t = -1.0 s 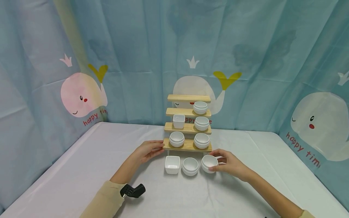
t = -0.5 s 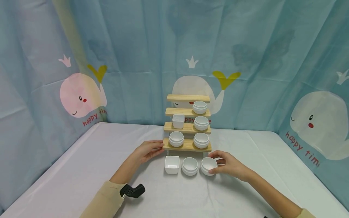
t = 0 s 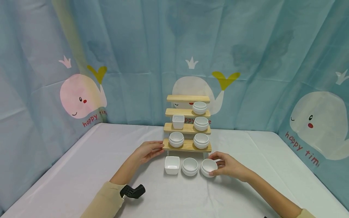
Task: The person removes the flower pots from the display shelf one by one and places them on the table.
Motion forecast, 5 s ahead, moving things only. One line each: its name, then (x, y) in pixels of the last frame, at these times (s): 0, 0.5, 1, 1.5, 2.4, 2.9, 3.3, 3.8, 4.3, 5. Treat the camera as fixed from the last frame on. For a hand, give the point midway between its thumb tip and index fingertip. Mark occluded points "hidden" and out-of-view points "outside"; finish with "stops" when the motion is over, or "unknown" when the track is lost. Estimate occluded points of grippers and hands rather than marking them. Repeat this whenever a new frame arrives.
right hand: (205, 169) (206, 167) (208, 162) (210, 158) (212, 149) (213, 144) (213, 138) (213, 133) (212, 128) (211, 122)

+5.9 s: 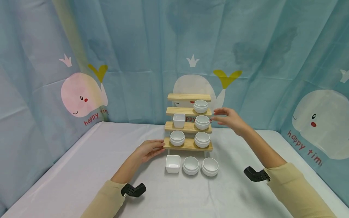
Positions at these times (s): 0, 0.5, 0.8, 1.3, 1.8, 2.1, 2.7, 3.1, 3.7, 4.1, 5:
right hand: (210, 115) (209, 112) (209, 110) (209, 108) (205, 105) (205, 105) (201, 103) stops

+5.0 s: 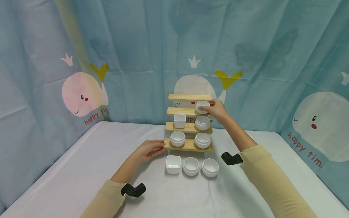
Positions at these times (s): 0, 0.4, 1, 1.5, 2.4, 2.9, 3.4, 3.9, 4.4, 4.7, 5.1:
round white flower pot: (203, 107) (204, 107) (208, 108) (211, 108) (214, 112) (217, 114) (219, 118) (221, 122) (223, 127) (225, 129) (226, 133)
right hand: (200, 104) (203, 104) (206, 105) (209, 106) (212, 109) (214, 112) (216, 116) (218, 120) (221, 124) (222, 127) (223, 131)

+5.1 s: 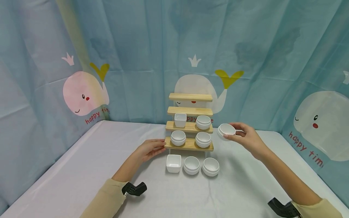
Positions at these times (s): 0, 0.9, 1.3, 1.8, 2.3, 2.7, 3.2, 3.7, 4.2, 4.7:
round white flower pot: (226, 132) (229, 142) (230, 147) (232, 152) (231, 158) (231, 161) (231, 164) (230, 167) stops
right hand: (224, 130) (227, 141) (228, 145) (229, 151) (228, 157) (228, 160) (228, 163) (227, 166) (227, 168) (227, 169)

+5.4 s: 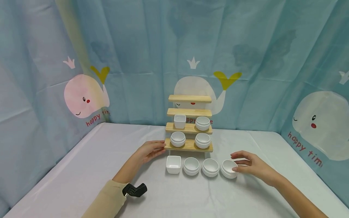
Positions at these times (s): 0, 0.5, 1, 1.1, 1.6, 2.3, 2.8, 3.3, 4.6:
right hand: (229, 164) (230, 158) (229, 153) (228, 152) (225, 147) (220, 138) (215, 132) (210, 126) (200, 119)

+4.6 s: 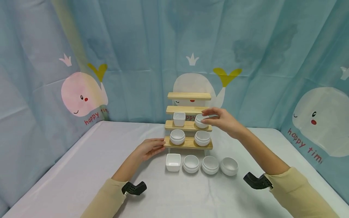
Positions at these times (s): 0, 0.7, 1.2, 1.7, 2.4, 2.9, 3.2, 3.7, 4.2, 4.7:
right hand: (199, 117) (187, 112) (181, 112) (176, 113) (176, 115) stops

